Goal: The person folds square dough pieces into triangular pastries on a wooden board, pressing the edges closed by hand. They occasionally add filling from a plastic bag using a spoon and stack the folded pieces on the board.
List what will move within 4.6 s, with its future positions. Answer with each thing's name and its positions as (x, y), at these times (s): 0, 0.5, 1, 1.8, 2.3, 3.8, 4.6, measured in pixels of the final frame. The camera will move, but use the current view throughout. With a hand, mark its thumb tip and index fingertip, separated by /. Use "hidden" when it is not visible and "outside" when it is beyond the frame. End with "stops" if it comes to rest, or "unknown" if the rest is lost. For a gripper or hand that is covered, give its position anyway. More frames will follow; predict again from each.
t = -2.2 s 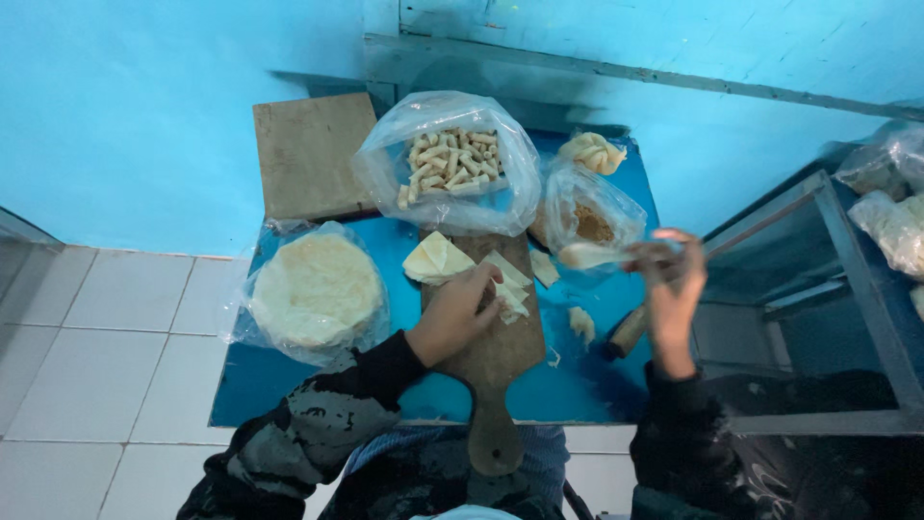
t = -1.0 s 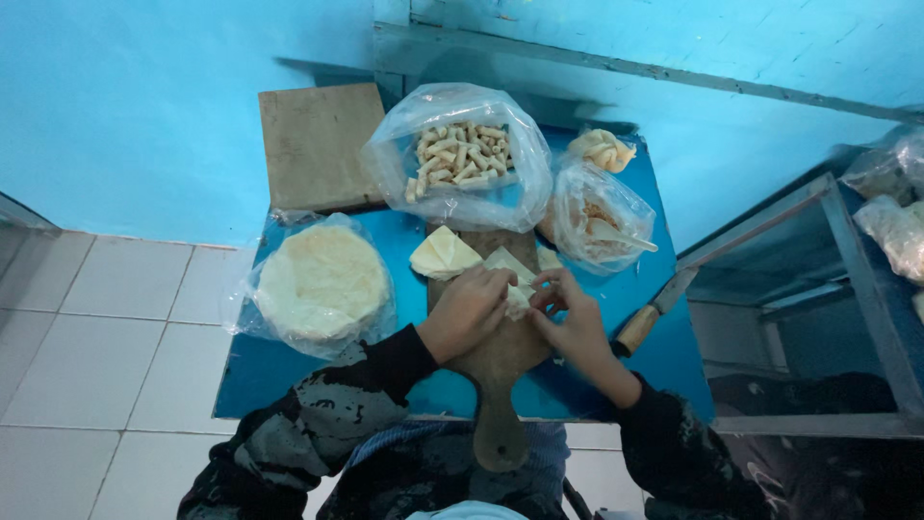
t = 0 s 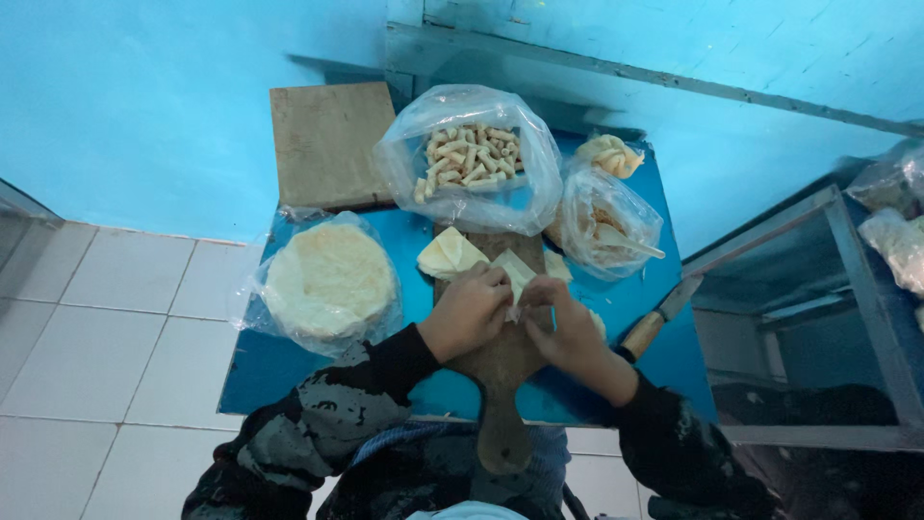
thin dough wrapper: (514, 303) (510, 299) (507, 293) (511, 293) (510, 292) (507, 280) (505, 275)
left hand: (504, 309)/(504, 301) (503, 320)/(503, 305) (503, 306)/(503, 298) (498, 308)/(500, 300) (499, 304)/(495, 300) (496, 300)/(497, 288) (494, 290)/(504, 254)
right hand: (527, 322)/(533, 292) (521, 308)/(530, 275) (513, 308)/(529, 284) (518, 306)/(528, 283) (517, 301)/(529, 287) (515, 301)/(518, 275) (517, 290)/(515, 275)

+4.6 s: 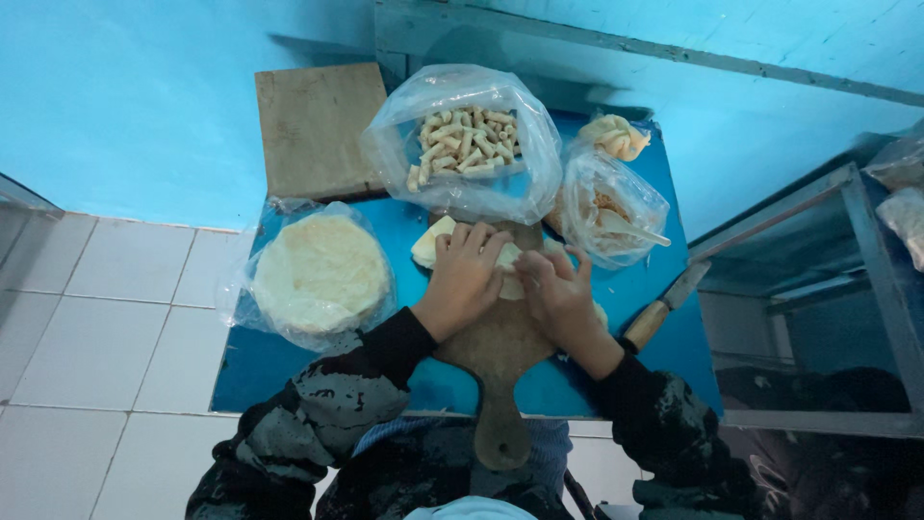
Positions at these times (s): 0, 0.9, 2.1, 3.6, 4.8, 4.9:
white plastic spoon: (634, 231) (634, 231) (643, 222) (563, 269) (655, 226) (648, 225)
thin dough wrapper: hidden (511, 274) (511, 274) (527, 277) stops
left hand: (498, 276)/(508, 238) (458, 210)/(448, 187) (475, 223)/(475, 203) (509, 278)/(499, 261) (514, 282)/(519, 264) (514, 282)/(518, 266)
right hand: (523, 276)/(520, 260) (526, 325)/(502, 281) (643, 216)/(656, 198) (582, 263)/(600, 248) (647, 237)/(673, 212) (597, 259)/(617, 238)

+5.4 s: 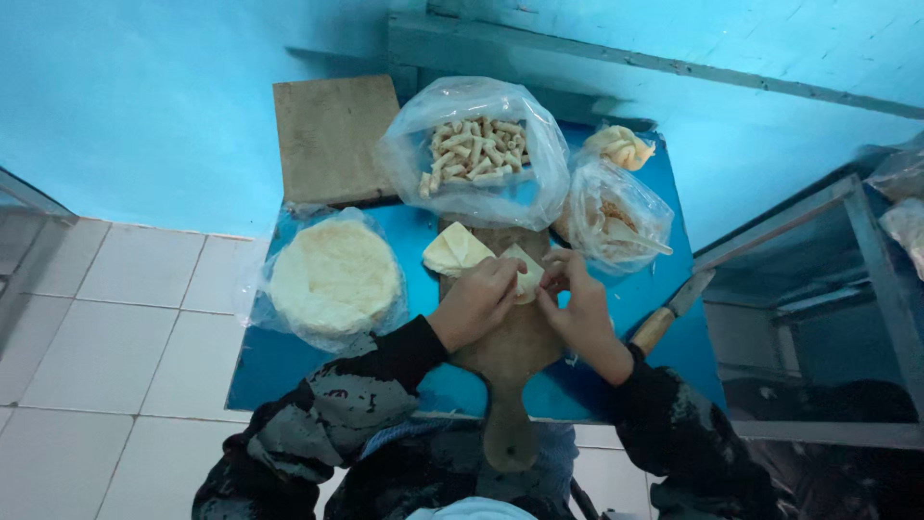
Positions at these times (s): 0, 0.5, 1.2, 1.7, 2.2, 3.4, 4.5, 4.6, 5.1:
left hand: (514, 291)/(521, 272) (513, 291)/(509, 284) (506, 297)/(507, 289) (507, 286)/(507, 283) (506, 291)/(508, 281) (508, 285)/(508, 279) (510, 282)/(511, 275) stops
right hand: (538, 288)/(548, 256) (527, 298)/(538, 263) (522, 301)/(530, 275) (528, 292)/(524, 277) (524, 292)/(524, 255) (533, 281)/(525, 233) (532, 280)/(532, 231) (531, 284)/(528, 236) (528, 279)/(527, 241)

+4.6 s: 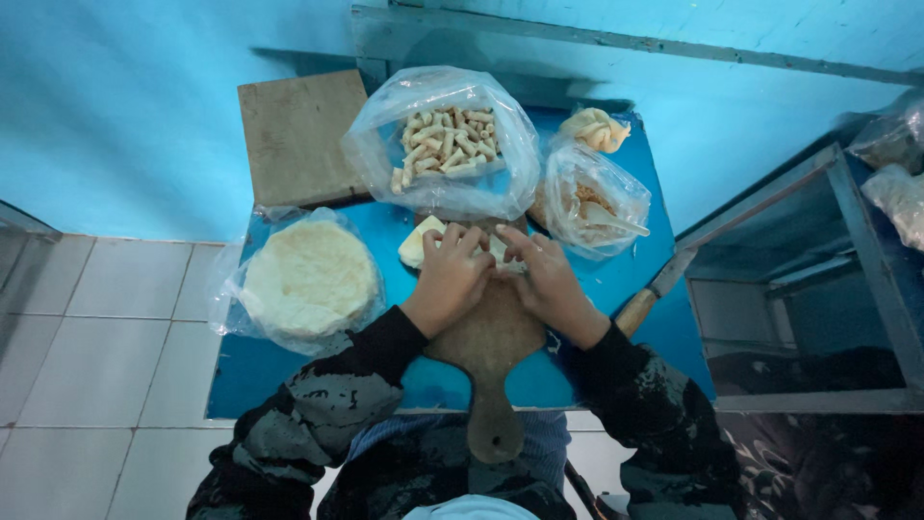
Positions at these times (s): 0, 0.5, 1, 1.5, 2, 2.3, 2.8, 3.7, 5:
white plastic spoon: (615, 221) (615, 221) (615, 221) (615, 221) (615, 221) (615, 221) (615, 221) (598, 211) (548, 244)
thin dough wrapper: (505, 261) (500, 256) (496, 247) (489, 245) (489, 245) (492, 255) hidden hidden hidden
left hand: (488, 273)/(488, 267) (487, 271)/(488, 262) (487, 266)/(486, 255) (483, 260)/(487, 229) (486, 261)/(485, 218) (499, 258)/(484, 211) (429, 213)/(421, 184) (489, 268)/(487, 239) (474, 269)/(467, 252)
right hand: (508, 275)/(500, 228) (505, 270)/(500, 233) (507, 268)/(498, 232) (502, 267)/(494, 231) (505, 253)/(507, 232) (508, 258)/(523, 209) (509, 238)/(506, 183) (612, 215)/(620, 185) (578, 233)/(589, 205)

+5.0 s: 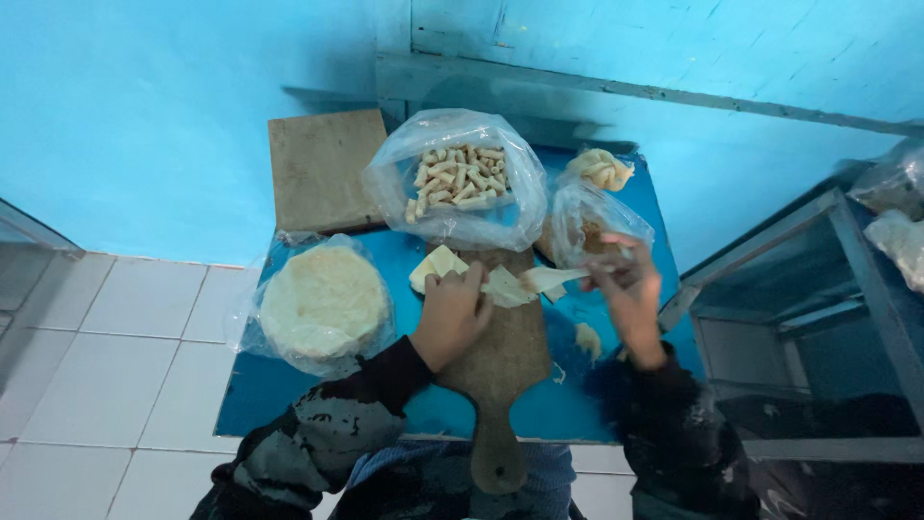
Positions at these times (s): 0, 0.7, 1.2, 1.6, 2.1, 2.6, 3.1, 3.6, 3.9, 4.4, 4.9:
white plastic spoon: (564, 276) (528, 294) (625, 247) (610, 259) stops
left hand: (490, 298)/(483, 280) (490, 292)/(489, 271) (497, 297)/(504, 282) (504, 301)/(498, 294) (505, 301)/(500, 296) (500, 297)/(503, 281) (498, 312)/(493, 299) (495, 295)/(497, 288) (494, 293)/(496, 288) (495, 294)/(496, 286) (488, 284)/(493, 274)
right hand: (595, 266)/(606, 238) (543, 309)/(541, 299) (658, 247)/(679, 220) (531, 300)/(537, 271) (533, 296)/(540, 261) (510, 297)/(522, 260) (515, 298)/(515, 269) (514, 292)/(514, 263) (511, 289)/(515, 260) (510, 295)/(507, 269) (518, 286)/(503, 256)

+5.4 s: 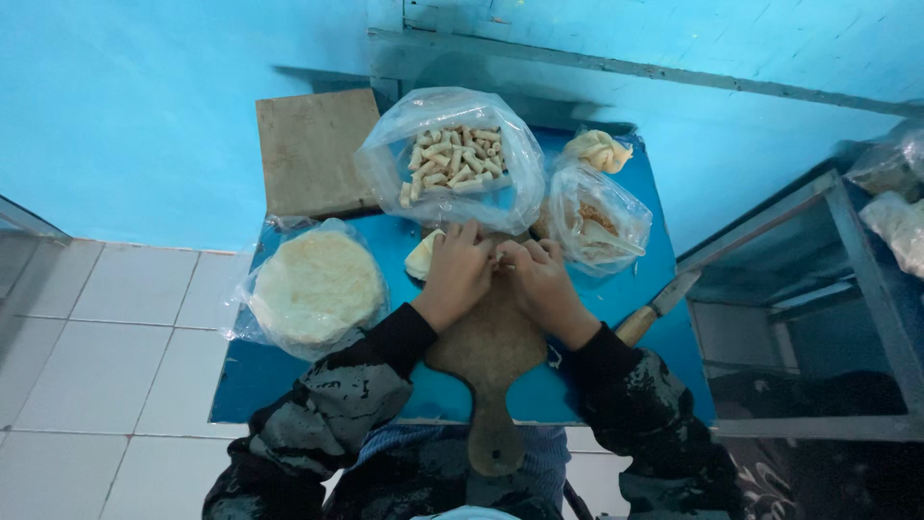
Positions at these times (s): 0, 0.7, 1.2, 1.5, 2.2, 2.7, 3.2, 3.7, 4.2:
stack of cut dough wrappers: (422, 256) (422, 256) (422, 256) (422, 256) (422, 256) (432, 257) (444, 260) (411, 230) (419, 238)
thin dough wrapper: hidden hidden hidden hidden hidden (442, 245) (525, 242) (493, 280) (488, 280)
left hand: (488, 264)/(492, 252) (476, 239)/(481, 220) (448, 216)/(449, 195) (607, 428)/(587, 409) (576, 517)/(584, 499) (419, 244)/(414, 226) (448, 262)/(431, 249) (415, 230)/(422, 212) (414, 245)/(424, 230)
right hand: (512, 271)/(502, 252) (510, 262)/(494, 232) (503, 265)/(516, 228) (508, 169)/(509, 132) (744, 84)/(735, 76) (442, 261)/(456, 233) (535, 250)/(564, 231) (522, 275)/(517, 254) (509, 267)/(493, 245)

